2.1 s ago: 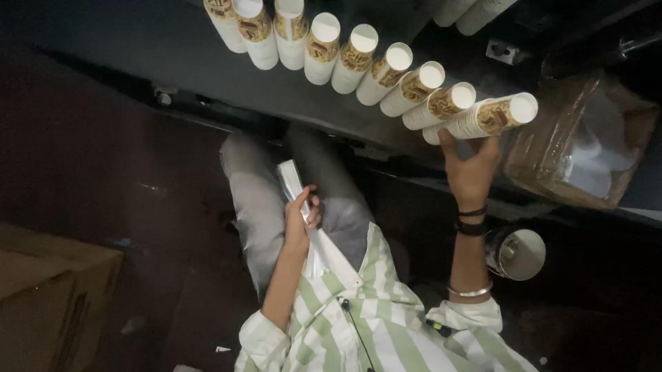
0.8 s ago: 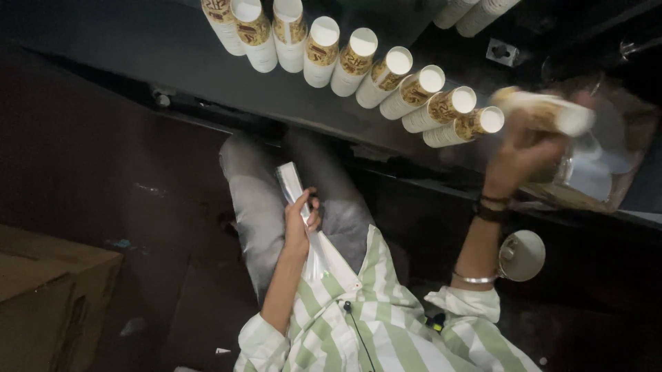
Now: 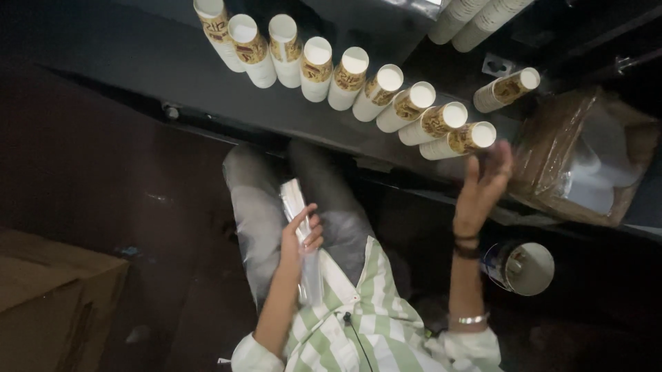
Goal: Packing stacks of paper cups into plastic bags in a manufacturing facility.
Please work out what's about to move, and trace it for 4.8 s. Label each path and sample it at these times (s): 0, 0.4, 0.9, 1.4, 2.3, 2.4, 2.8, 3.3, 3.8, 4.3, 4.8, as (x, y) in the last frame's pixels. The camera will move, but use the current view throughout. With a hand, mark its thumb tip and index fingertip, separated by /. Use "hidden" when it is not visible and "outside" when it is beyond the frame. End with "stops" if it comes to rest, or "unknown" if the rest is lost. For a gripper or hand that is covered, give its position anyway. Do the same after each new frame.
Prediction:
bundle of clear plastic bags: (303, 229) (313, 229) (263, 230) (293, 238) (280, 215) (277, 219) (259, 252) (310, 250) (341, 217) (409, 182) (330, 202)
stack of paper cups: (457, 142) (457, 142) (457, 142) (457, 142) (457, 142) (457, 142) (457, 142) (457, 142) (457, 142) (461, 151) (329, 267)
clear plastic bag: hidden hidden (302, 218) (317, 237) (286, 288) (274, 292) (262, 266) (319, 293) (374, 258) (464, 160) (330, 268)
left hand: (304, 213)/(314, 208) (318, 242)/(311, 222) (293, 247)/(295, 234) (307, 258)/(304, 257) (302, 230)/(298, 219) (295, 231)/(299, 223) (277, 266)/(284, 254) (323, 271)/(323, 268) (368, 233)/(366, 241) (442, 156)/(444, 154) (352, 214)/(355, 212)
right hand: (462, 158)/(503, 141) (309, 245)/(318, 232) (314, 218)/(318, 233) (322, 211)/(325, 222) (300, 233)/(294, 224) (294, 237)/(288, 229) (326, 220)/(312, 232) (320, 271)/(314, 271) (407, 227)/(402, 226) (485, 125)/(489, 119) (361, 228)/(346, 215)

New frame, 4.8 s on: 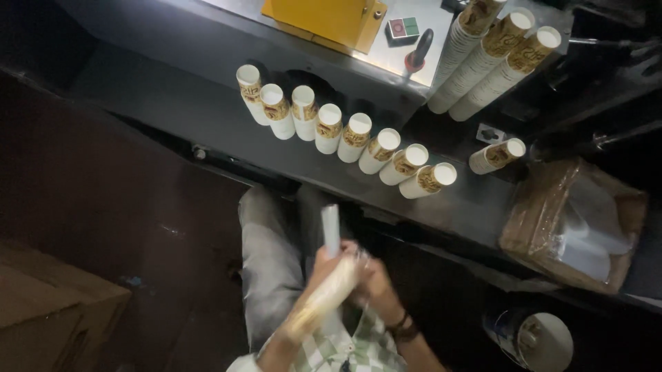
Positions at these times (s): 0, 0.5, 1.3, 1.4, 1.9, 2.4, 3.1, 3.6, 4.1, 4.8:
bundle of clear plastic bags: (331, 236) (288, 268) (152, 340) outside (292, 266) (283, 261) (287, 262) (292, 259) (274, 249) (281, 251)
stack of paper cups: (323, 300) (304, 313) (194, 301) (1, 345) hidden hidden hidden hidden hidden hidden
clear plastic bag: (323, 300) (303, 313) (191, 303) outside hidden hidden hidden hidden hidden hidden
clear plastic bag: hidden hidden hidden hidden hidden hidden hidden hidden (300, 260) (307, 273)
left hand: (351, 249)/(354, 248) (303, 288)/(295, 263) (135, 322)/(146, 310) outside/(45, 344) (294, 287)/(291, 265) (297, 291)/(299, 265) (286, 282)/(302, 277) (295, 288)/(302, 263) (288, 262)/(290, 259) (293, 266)/(301, 272)
right hand: (357, 262)/(344, 249) (310, 258)/(302, 270) (291, 261)/(289, 243) (290, 255)/(289, 239) (289, 277)/(293, 273) (293, 264)/(299, 271) (305, 257)/(310, 265) (307, 255)/(313, 256) (307, 255)/(317, 270) (313, 256)/(306, 259)

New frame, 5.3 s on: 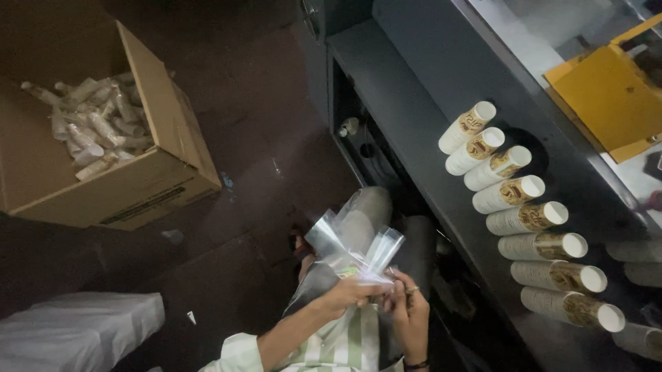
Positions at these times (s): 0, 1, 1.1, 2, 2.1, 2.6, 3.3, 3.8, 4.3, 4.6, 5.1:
bundle of clear plastic bags: (380, 256) (379, 269) (381, 294) (548, 318) (544, 323) (432, 291) (379, 271) (295, 255) (356, 261) (267, 244) (381, 261)
stack of paper cups: (572, 308) (572, 308) (572, 308) (572, 308) (582, 331) (384, 315) (380, 329) (324, 293) (350, 316) (308, 254) hidden
clear plastic bag: (341, 248) (363, 303) (369, 323) (591, 352) (595, 345) (396, 317) (382, 331) (323, 294) (347, 317) (306, 255) hidden
left hand: (383, 289)/(386, 286) (386, 296)/(383, 294) (376, 319)/(375, 317) (611, 337)/(607, 337) (599, 327)/(595, 329) (439, 312)/(442, 317) (385, 299)/(391, 294) (311, 259)/(314, 248) (358, 287)/(360, 277) (281, 230)/(289, 229) (365, 280)/(372, 262)
right hand: (396, 285)/(389, 273) (383, 302)/(380, 305) (374, 321)/(369, 314) (660, 355)/outside (645, 331)/(655, 324) (450, 334)/(431, 327) (404, 296)/(404, 282) (378, 288)/(380, 273) (370, 291)/(363, 292) (382, 272)/(385, 263) (378, 272)/(379, 263)

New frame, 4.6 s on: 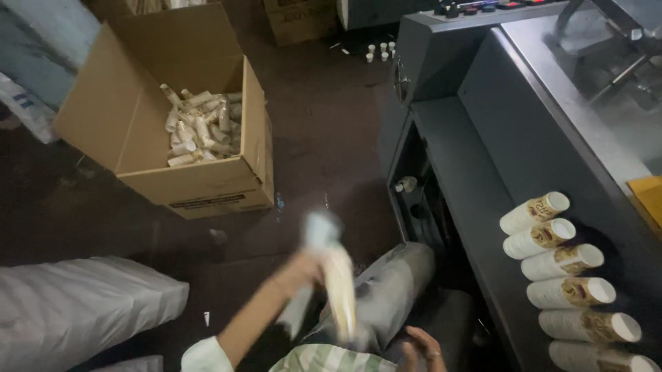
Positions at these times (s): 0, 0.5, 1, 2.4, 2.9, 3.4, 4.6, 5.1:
bundle of clear plastic bags: (309, 269) (412, 326) (406, 321) (400, 303) (404, 306) (409, 310) (493, 344) outside
stack of paper cups: (602, 361) (602, 361) (602, 361) (602, 361) (602, 361) (602, 361) (602, 361) outside
clear plastic bag: hidden hidden hidden (373, 327) (368, 327) (370, 329) outside outside
left hand: (326, 260)/(332, 262) (394, 339)/(406, 322) (395, 350)/(406, 341) (409, 330)/(415, 330) unknown
right hand: (410, 338)/(415, 330) (403, 337)/(407, 327) (412, 344)/(414, 343) (427, 342)/(419, 327) (418, 344)/(416, 327) (428, 347)/(425, 332) outside outside

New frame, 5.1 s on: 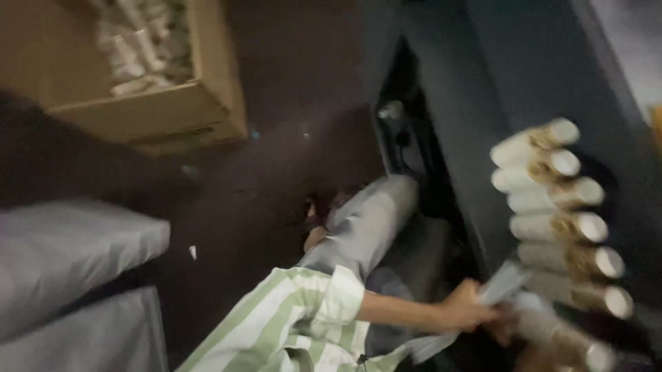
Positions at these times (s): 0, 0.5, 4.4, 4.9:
bundle of clear plastic bags: (484, 302) (383, 261) (388, 242) (395, 249)
stack of paper cups: (564, 339) (320, 323) hidden hidden
clear plastic bag: (553, 333) (317, 323) hidden hidden
clear plastic bag: hidden hidden (399, 254) (410, 285)
left hand: (512, 308)/(503, 312) (380, 290)/(382, 290) (379, 264)/(383, 259) (392, 268)/(391, 264)

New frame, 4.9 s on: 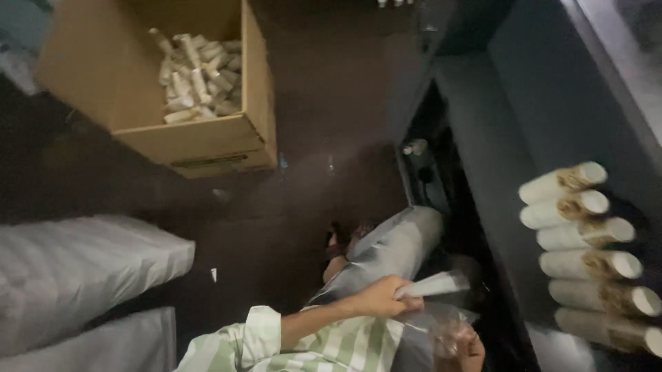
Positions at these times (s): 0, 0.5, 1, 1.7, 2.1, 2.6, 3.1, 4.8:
bundle of clear plastic bags: (426, 288) (423, 287) (429, 291) outside (541, 330) (504, 337) (443, 317) (376, 304)
stack of paper cups: (607, 330) (607, 330) (607, 330) (607, 330) (607, 330) outside outside hidden
clear plastic bag: (437, 329) (439, 340) (422, 332) outside outside outside outside hidden
left hand: (422, 307)/(420, 303) (431, 314)/(432, 314) (434, 320)/(435, 320) outside outside (540, 354)/(536, 354) (438, 351)/(437, 349) (389, 276)/(407, 288)
right hand: (455, 345)/(453, 344) (454, 370)/(449, 357) (456, 330)/(453, 322) outside outside (580, 366)/(581, 361) (414, 356)/(411, 338) outside

